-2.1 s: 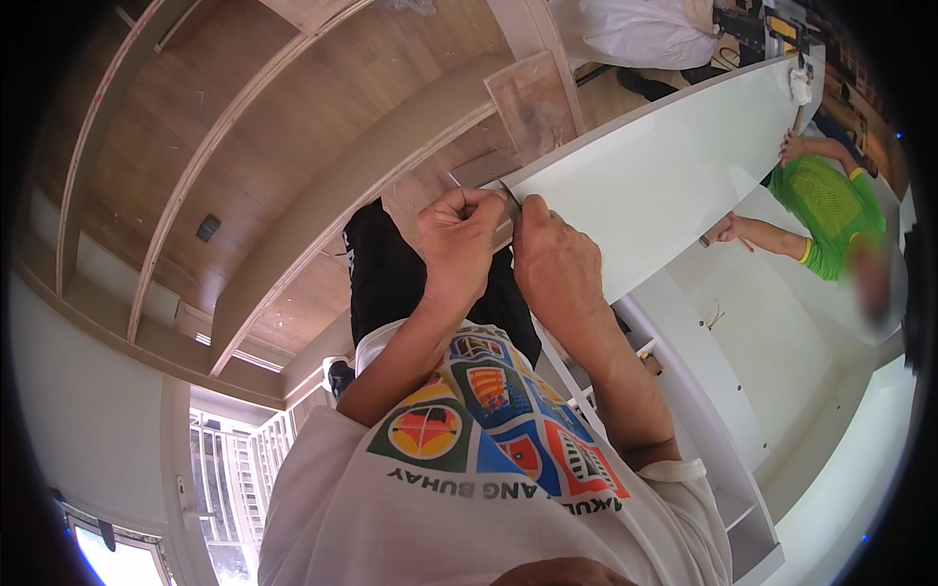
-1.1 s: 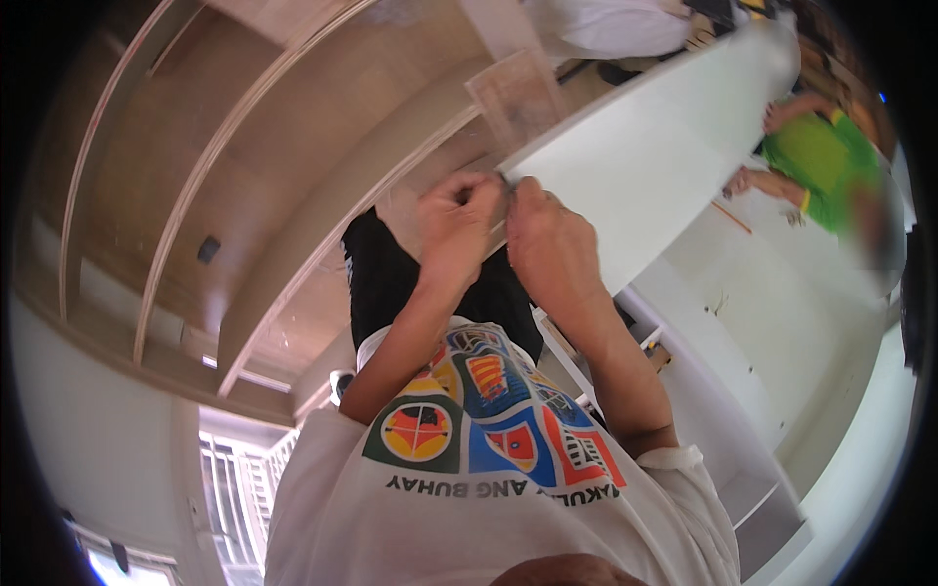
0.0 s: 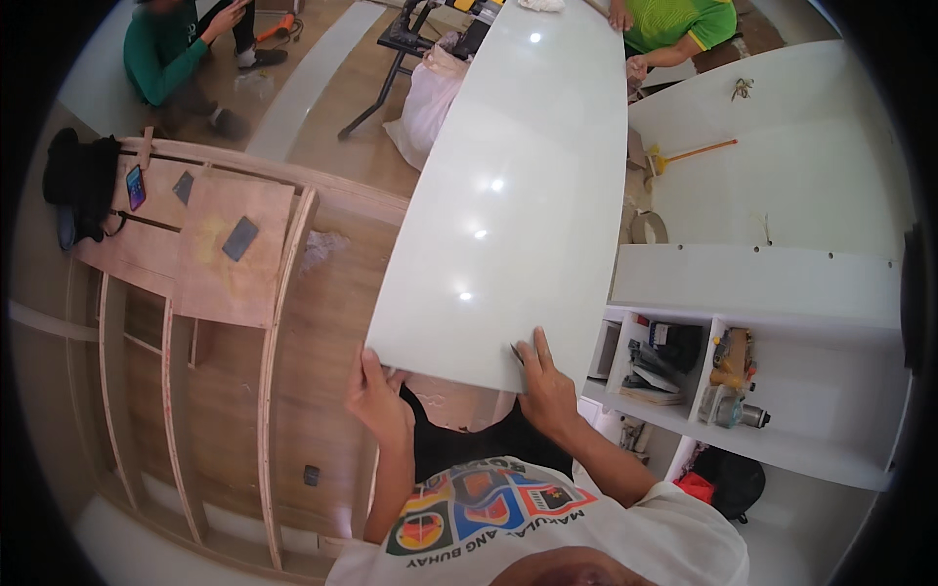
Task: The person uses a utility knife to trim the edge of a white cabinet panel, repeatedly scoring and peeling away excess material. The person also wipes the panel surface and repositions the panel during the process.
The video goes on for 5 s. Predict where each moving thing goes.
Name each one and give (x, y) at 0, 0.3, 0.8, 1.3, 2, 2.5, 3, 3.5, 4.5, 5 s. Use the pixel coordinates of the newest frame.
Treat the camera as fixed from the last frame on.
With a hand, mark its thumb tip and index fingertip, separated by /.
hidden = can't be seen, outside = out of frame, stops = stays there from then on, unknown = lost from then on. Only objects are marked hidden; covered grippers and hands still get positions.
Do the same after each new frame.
yellow and black utility knife: (519, 356) (516, 336) (465, 338) (407, 329) (401, 326) (402, 321) (397, 319) (401, 316) (409, 317) (400, 317)
left hand: (367, 353)/(368, 342) (367, 332)/(367, 321) (375, 327)/(390, 333) (382, 326)/(387, 336) (385, 327)/(392, 332) (383, 324)/(391, 332) (384, 326)/(389, 329) (387, 320)/(387, 326) (390, 320)/(392, 326) (388, 321)/(398, 328)
right hand: (529, 390)/(524, 346) (526, 376)/(526, 327) (463, 351)/(466, 346) (411, 339)/(428, 337) (415, 337)/(424, 334) (423, 334)/(426, 331) (423, 331)/(422, 329) (425, 330)/(429, 325) (435, 330)/(438, 327) (420, 326)/(432, 321)

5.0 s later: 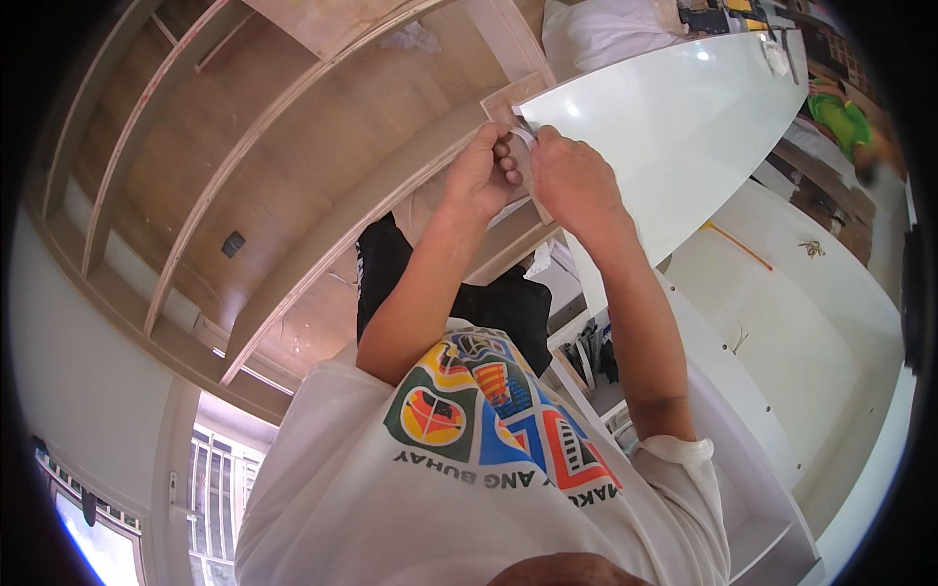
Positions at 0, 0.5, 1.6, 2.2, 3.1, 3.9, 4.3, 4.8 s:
yellow and black utility knife: (528, 130) (560, 128) (553, 139) (540, 132) (538, 133) (534, 137) (540, 144) (546, 148)
left hand: (503, 126)/(504, 140) (505, 106)/(511, 127) (518, 109)/(522, 128) (517, 119)/(517, 130) (511, 122)/(516, 133) (508, 142)/(512, 151) (504, 142)/(510, 151) (507, 150)/(510, 157)
right hand: (540, 152)/(551, 158) (550, 140)/(563, 154) (548, 145)/(559, 156) (543, 149)/(556, 155) (553, 162)/(558, 161) (540, 159)/(554, 166) (552, 174)/(559, 176) (557, 179)/(563, 179)

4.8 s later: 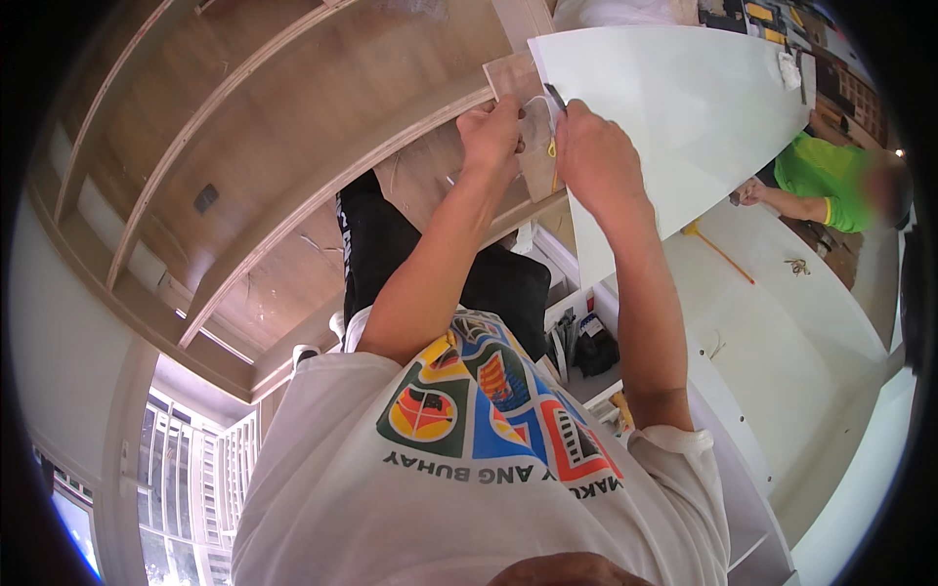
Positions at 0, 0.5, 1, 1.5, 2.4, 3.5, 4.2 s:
yellow and black utility knife: (558, 101) (555, 103) (554, 108) (552, 112) (558, 127) (551, 137) (610, 299)
thin white edge trim strip: (536, 98) (532, 101) (532, 112) (530, 121) (531, 131) (526, 147) (504, 160)
left hand: (513, 103)/(516, 110) (510, 110)/(513, 117) (508, 121)/(512, 134) (506, 130)/(512, 146) (501, 139)/(507, 154) (496, 160)/(502, 173) (415, 79)/(414, 85)
right hand: (567, 134)/(573, 136) (564, 135)/(568, 138) (565, 142)/(570, 145) (561, 146)/(568, 148) (570, 158)/(573, 163) (561, 167)/(566, 171) (616, 288)/(620, 261)

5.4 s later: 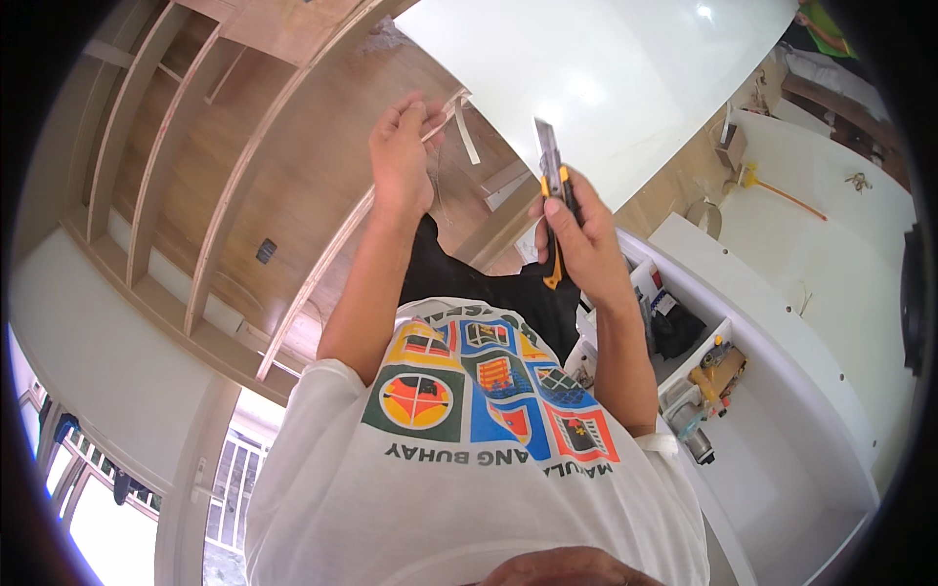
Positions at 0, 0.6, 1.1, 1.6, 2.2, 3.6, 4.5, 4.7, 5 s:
yellow and black utility knife: (554, 202) (524, 122) (495, 105) (504, 109) (507, 108) (524, 123) (520, 122) (530, 134) (524, 132)
thin white edge trim strip: (451, 114) (488, 99) (505, 106) (507, 105) (518, 114) (518, 122) (525, 143) (521, 135) (532, 157)
left hand: (428, 108)/(424, 96) (477, 111)/(476, 94) (490, 129)/(490, 109) (488, 132)/(490, 110) (499, 147)/(500, 122) (502, 155)/(502, 141) (510, 176)/(510, 165) (504, 171)/(506, 154) (516, 187)/(516, 177)
right hand: (553, 199)/(541, 178) (517, 126)/(520, 110) (498, 117)/(518, 121) (519, 127)/(533, 130) (524, 131)/(535, 130) (536, 142)/(551, 143) (537, 145)/(546, 145) (541, 151)/(558, 154) (538, 153)/(548, 152)

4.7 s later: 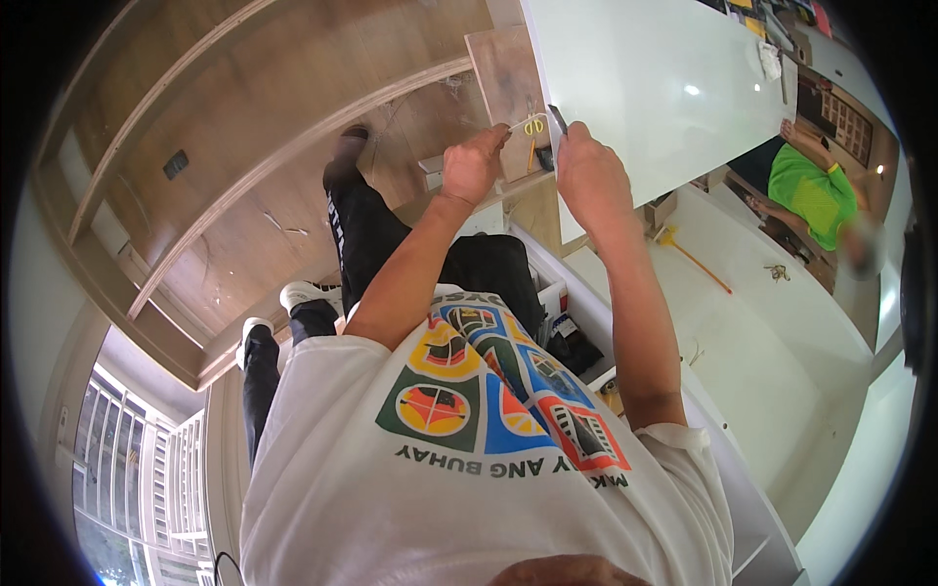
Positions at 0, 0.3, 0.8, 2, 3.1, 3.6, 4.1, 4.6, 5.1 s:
yellow and black utility knife: (560, 122) (550, 118) (557, 121) (573, 138) (573, 227) (576, 215) (603, 183) (566, 126) (563, 132)
white cabinet panel: (660, 91) (660, 91) (660, 91) (660, 91) (681, 103) (672, 101) (668, 114) stops
thin white edge trim strip: (526, 122) (525, 146) (529, 139) (521, 149) (518, 173) (511, 146) (531, 106) (547, 129) (544, 135)
left hand: (495, 148)/(507, 132) (500, 169)/(505, 158) (498, 176)/(505, 163) (489, 181)/(495, 174) (547, 92)/(535, 86) (542, 92)/(515, 60) (540, 123)/(537, 99) (542, 137)/(545, 128) (543, 142)/(543, 138)
right hand: (564, 142)/(575, 152) (555, 142)/(564, 146) (559, 148)/(570, 156) (573, 163)/(581, 169) (581, 201)/(582, 206) (587, 193)/(585, 197) (601, 186)/(590, 189) (567, 142)/(577, 154) (569, 154)/(577, 160)

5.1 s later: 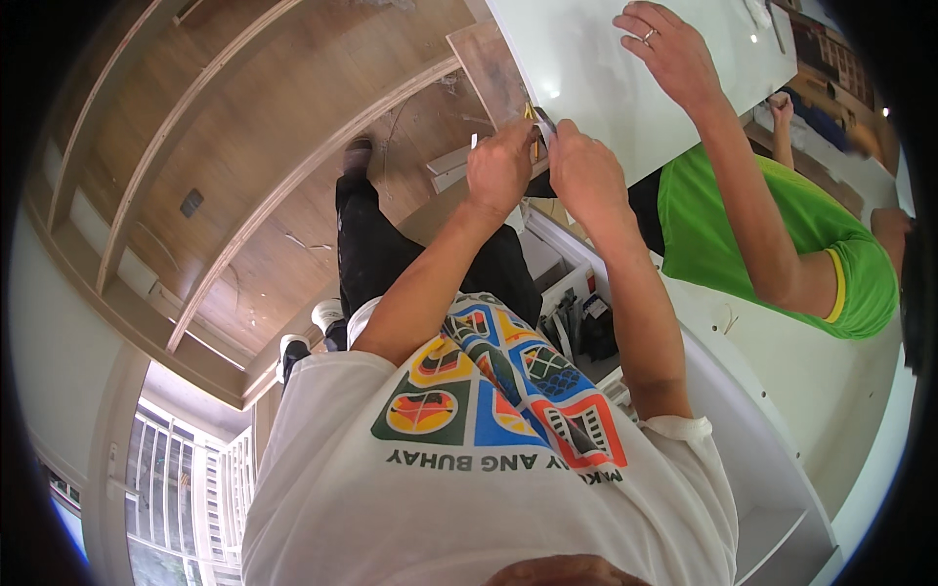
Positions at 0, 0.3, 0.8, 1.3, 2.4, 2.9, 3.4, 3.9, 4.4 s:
yellow and black utility knife: (548, 123) (542, 118) (554, 126) (556, 132) (559, 148) (551, 145) stops
thin white edge trim strip: (533, 127) (536, 131) (541, 126) (539, 136) (541, 150) (532, 153) (531, 157) stops
left hand: (531, 135)/(531, 132) (530, 142)/(532, 135) (531, 142)/(532, 135) (527, 151)/(531, 142) (522, 166)/(523, 159) (517, 174)/(518, 164) (517, 180)/(518, 173) (513, 181)/(516, 173) (514, 190)/(515, 183)
right hand: (558, 144)/(567, 149) (552, 144)/(559, 144) (561, 155)/(569, 155) (569, 161)/(575, 162) (565, 168)/(572, 172) (561, 166)/(569, 169) (559, 172)/(564, 174) stops

